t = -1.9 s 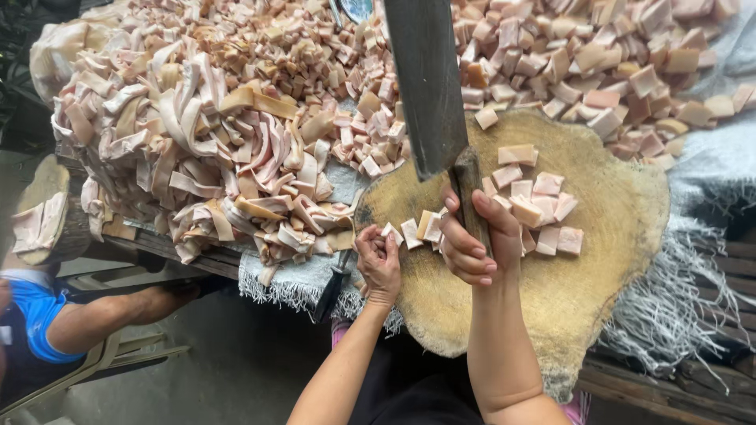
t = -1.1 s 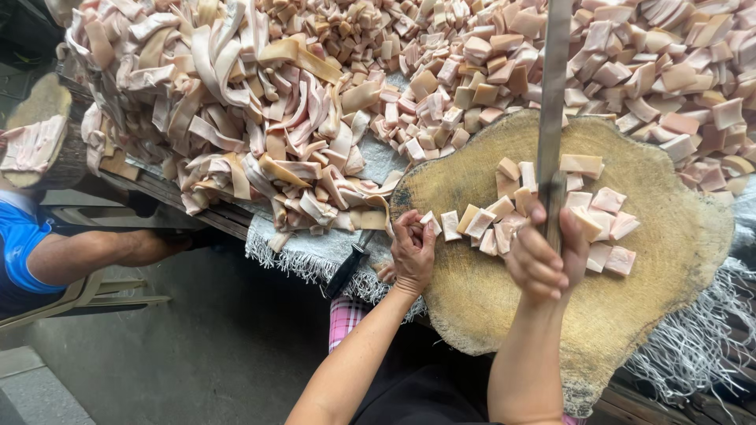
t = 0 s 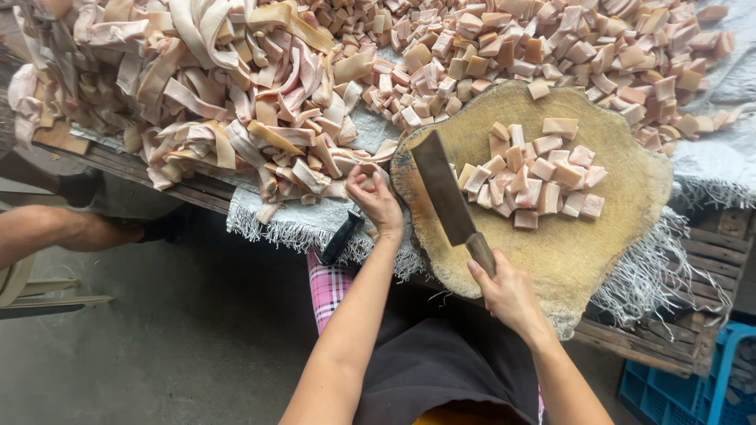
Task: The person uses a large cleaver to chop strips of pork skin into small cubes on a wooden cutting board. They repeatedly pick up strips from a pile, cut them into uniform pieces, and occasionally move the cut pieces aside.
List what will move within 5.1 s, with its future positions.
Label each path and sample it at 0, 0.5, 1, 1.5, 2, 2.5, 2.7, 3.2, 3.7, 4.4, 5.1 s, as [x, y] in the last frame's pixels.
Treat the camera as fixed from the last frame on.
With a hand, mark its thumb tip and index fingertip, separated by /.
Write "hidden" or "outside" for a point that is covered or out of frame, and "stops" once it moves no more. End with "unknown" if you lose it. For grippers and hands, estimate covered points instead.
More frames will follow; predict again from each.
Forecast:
large cleaver with wooden handle: [450, 201] [528, 181] [533, 176] [529, 145] [532, 148] [504, 161] [513, 152] [509, 156] [485, 172] [533, 196] [522, 168]
small heap of pork skin cubes: [537, 175] [577, 176] [568, 193] [568, 193] [568, 193] [568, 193] [568, 193] [568, 193] [568, 193] [579, 180] [572, 182]
pale pork skin strip: hidden [392, 184] [466, 199] [465, 200] [467, 200] [466, 200] [468, 199] [468, 197] [461, 198] hidden hidden
pinkish pork skin strip: hidden hidden hidden hidden hidden hidden hidden hidden hidden [377, 188] [451, 202]
left hand: [381, 171]/[361, 166] [395, 190]/[387, 186] [460, 194]/[452, 175] [435, 198]/[433, 195] [441, 201]/[438, 197] [448, 200]/[445, 196] [449, 199]/[446, 195] [448, 197]/[448, 191] [420, 193]/[422, 184] [377, 181]/[378, 177] [430, 200]/[427, 194]
right hand: [473, 261]/[481, 260] [525, 239]/[547, 234] [533, 238]/[550, 236] [514, 239]/[530, 234] [520, 235]/[537, 230] [510, 240]/[526, 235] [502, 237]/[519, 234] [504, 245]/[519, 244] [492, 241]/[505, 240] [540, 260]/[554, 264] [526, 247]/[543, 246]

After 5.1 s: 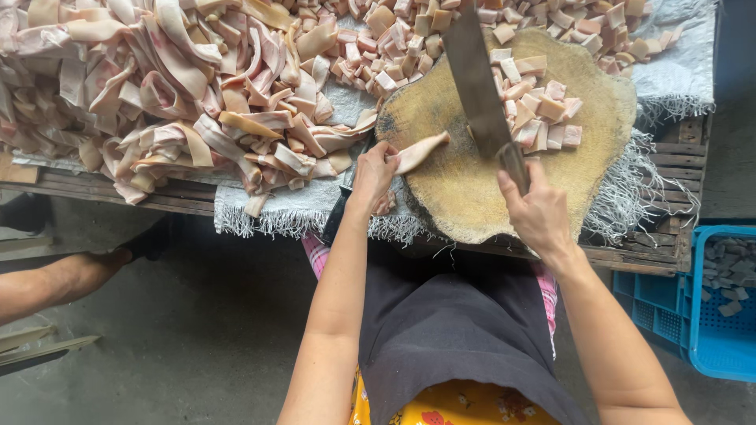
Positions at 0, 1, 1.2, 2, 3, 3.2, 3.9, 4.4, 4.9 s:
large cleaver with wooden handle: [481, 100] [457, 99] [461, 119] [484, 85] [425, 147] [484, 128] [494, 118] [500, 118] [490, 117]
small heap of pork skin cubes: [537, 106] [537, 106] [537, 106] [537, 106] [537, 106] [520, 98] [526, 101] stops
pinkish pork skin strip: [418, 152] [433, 144] [427, 147] [429, 144] [438, 139] hidden hidden hidden hidden
long pork skin strip: [352, 126] [352, 126] [352, 126] [352, 126] [353, 124] [349, 127] [363, 94] [425, 140] [419, 134]
left hand: [396, 159]/[391, 154] [416, 149]/[412, 144] [414, 150]/[410, 146] [412, 142]/[415, 135] [348, 141]/[345, 126] [347, 142]/[341, 136] [363, 101]/[370, 103] [398, 154]/[386, 150] [388, 146]/[380, 141]
right hand: [499, 173]/[513, 172] [471, 167]/[488, 164] [481, 180]/[493, 183] [493, 166]/[508, 159] [456, 203]/[469, 197] [504, 187]/[520, 183] [506, 181]/[526, 173] [513, 185]/[527, 174] [506, 177]/[517, 171]

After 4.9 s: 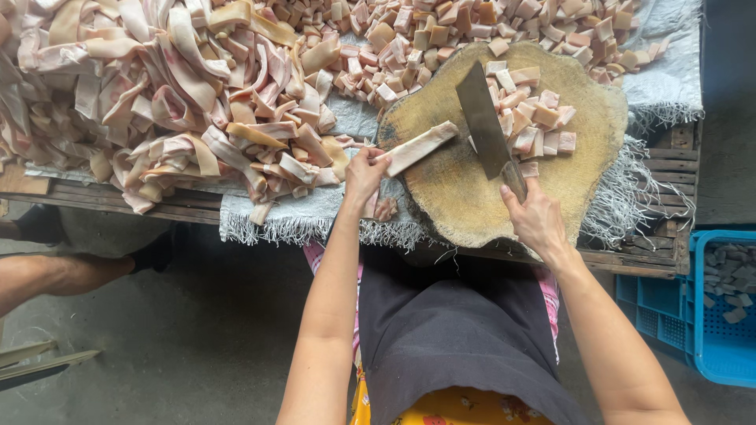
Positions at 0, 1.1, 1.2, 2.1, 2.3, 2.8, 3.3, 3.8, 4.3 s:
large cleaver with wooden handle: [487, 130] [444, 135] [452, 128] [473, 96] [445, 143] [446, 109] [461, 105] [471, 143] [486, 137]
small heap of pork skin cubes: [532, 113] [532, 113] [532, 113] [532, 113] [532, 113] [532, 113] [532, 113] [501, 117] [514, 114]
long pork skin strip: [418, 146] [413, 158] [413, 158] [430, 159] [424, 161] [423, 163] [423, 163] hidden hidden
whitish pork skin strip: [363, 173] [363, 173] [363, 173] [363, 173] [363, 173] [363, 173] [363, 173] [356, 160] [373, 153]
left hand: [388, 158]/[381, 152] [394, 161]/[390, 156] [394, 163]/[388, 157] [418, 161]/[412, 157] [418, 158]/[410, 156] [406, 154]/[403, 146] [352, 165]/[346, 158] [372, 172]/[356, 161] [371, 160]/[371, 152]
right hand: [503, 187]/[514, 182] [465, 190]/[481, 188] [474, 185]/[491, 186] [479, 174]/[491, 173] [468, 198]/[484, 195] [466, 192]/[481, 187] [475, 189]/[488, 188] [492, 199]/[510, 190] [502, 196]/[520, 186]

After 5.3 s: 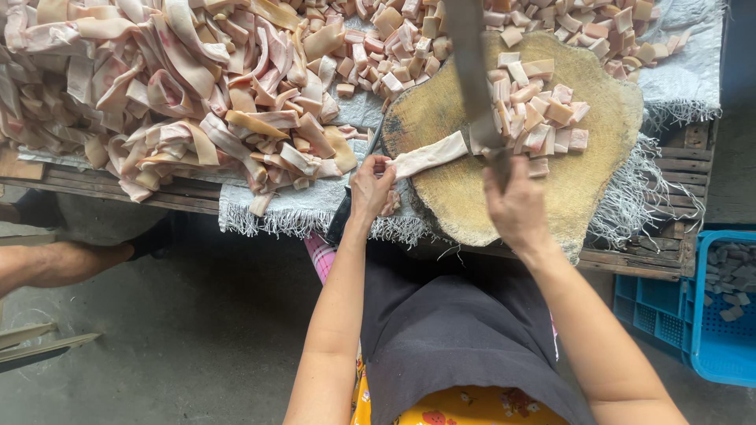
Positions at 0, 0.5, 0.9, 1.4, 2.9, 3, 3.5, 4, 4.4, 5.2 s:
large cleaver with wooden handle: [476, 89] [506, 76] [489, 91] [456, 130] [458, 108] [432, 131] [467, 132] stops
small heap of pork skin cubes: [537, 111] [537, 111] [537, 111] [537, 111] [537, 111] [537, 111] [503, 98] [518, 103] stops
left hand: [393, 166]/[388, 160] [400, 166]/[395, 159] [404, 164]/[398, 158] [409, 164]/[405, 158] [334, 154]/[330, 145] [322, 156]/[318, 149] [367, 133]/[336, 132] [359, 135]/[351, 129] [338, 156]/[342, 163] [349, 154]/[341, 149]
right hand: [487, 172]/[499, 169] [502, 159]/[514, 155] [500, 158]/[516, 157] [478, 187]/[490, 183] [478, 191]/[490, 188] [460, 202]/[474, 198] [487, 186]/[505, 189] stops

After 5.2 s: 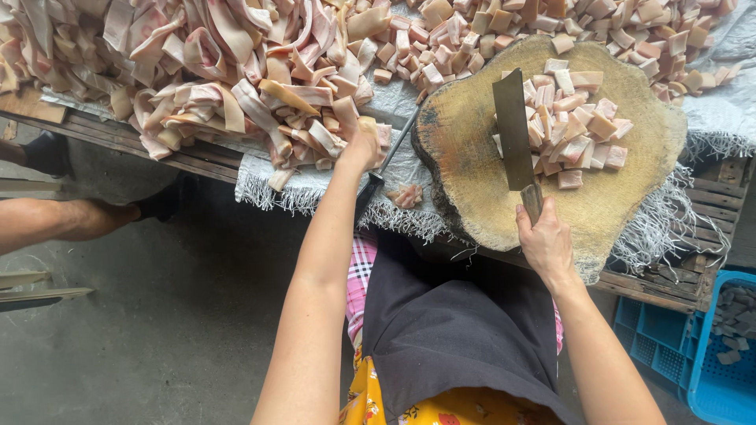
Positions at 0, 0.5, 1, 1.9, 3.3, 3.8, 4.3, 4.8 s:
large cleaver with wooden handle: [516, 142] [516, 144] [515, 142] [514, 142] [488, 129] [480, 131] [475, 128] [510, 97]
pink pork skin strip: [345, 116] [345, 117] [358, 123] [330, 130] [445, 149] [448, 151] [461, 151] [465, 153]
left hand: [380, 148]/[372, 141] [386, 146]/[374, 130] [344, 146]/[344, 106] [329, 128]/[328, 120] [421, 148]/[417, 146] [429, 151]/[426, 147] [443, 149]/[440, 147] [449, 152]/[447, 146]
right hand: [518, 207]/[537, 208] [519, 209]/[535, 211] [518, 207]/[534, 209] [517, 208]/[533, 209] [504, 191]/[518, 193] [495, 189]/[512, 188] [493, 185]/[511, 179] [505, 182]/[520, 182]

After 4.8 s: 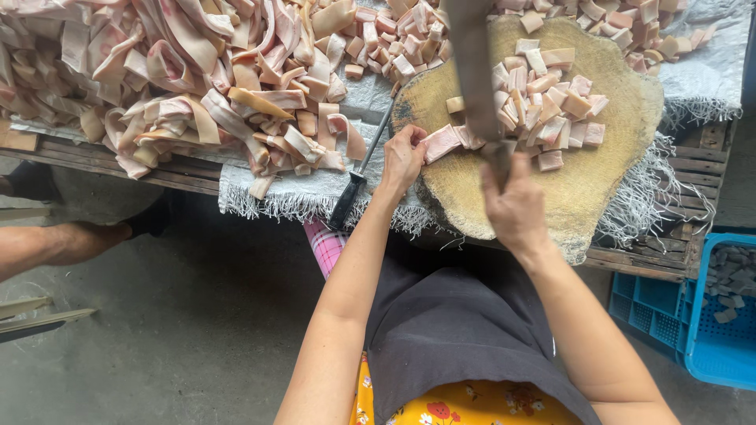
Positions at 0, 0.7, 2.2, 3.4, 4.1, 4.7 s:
large cleaver with wooden handle: [477, 83] [442, 130] [500, 127] [498, 81] [454, 129] [450, 133]
thick pink pork skin strip: [348, 132] [348, 132] [451, 146] [433, 144] [439, 149] [441, 151]
left hand: [425, 143]/[422, 138] [429, 140]/[428, 136] [418, 150]/[408, 146] [413, 146]/[410, 143] [424, 142]/[419, 137] [427, 143]/[427, 138]
right hand: [480, 170]/[497, 169] [464, 189]/[485, 185] [510, 189]/[525, 196] [491, 171]/[508, 165] [472, 188]/[491, 186] [472, 190]/[490, 184]

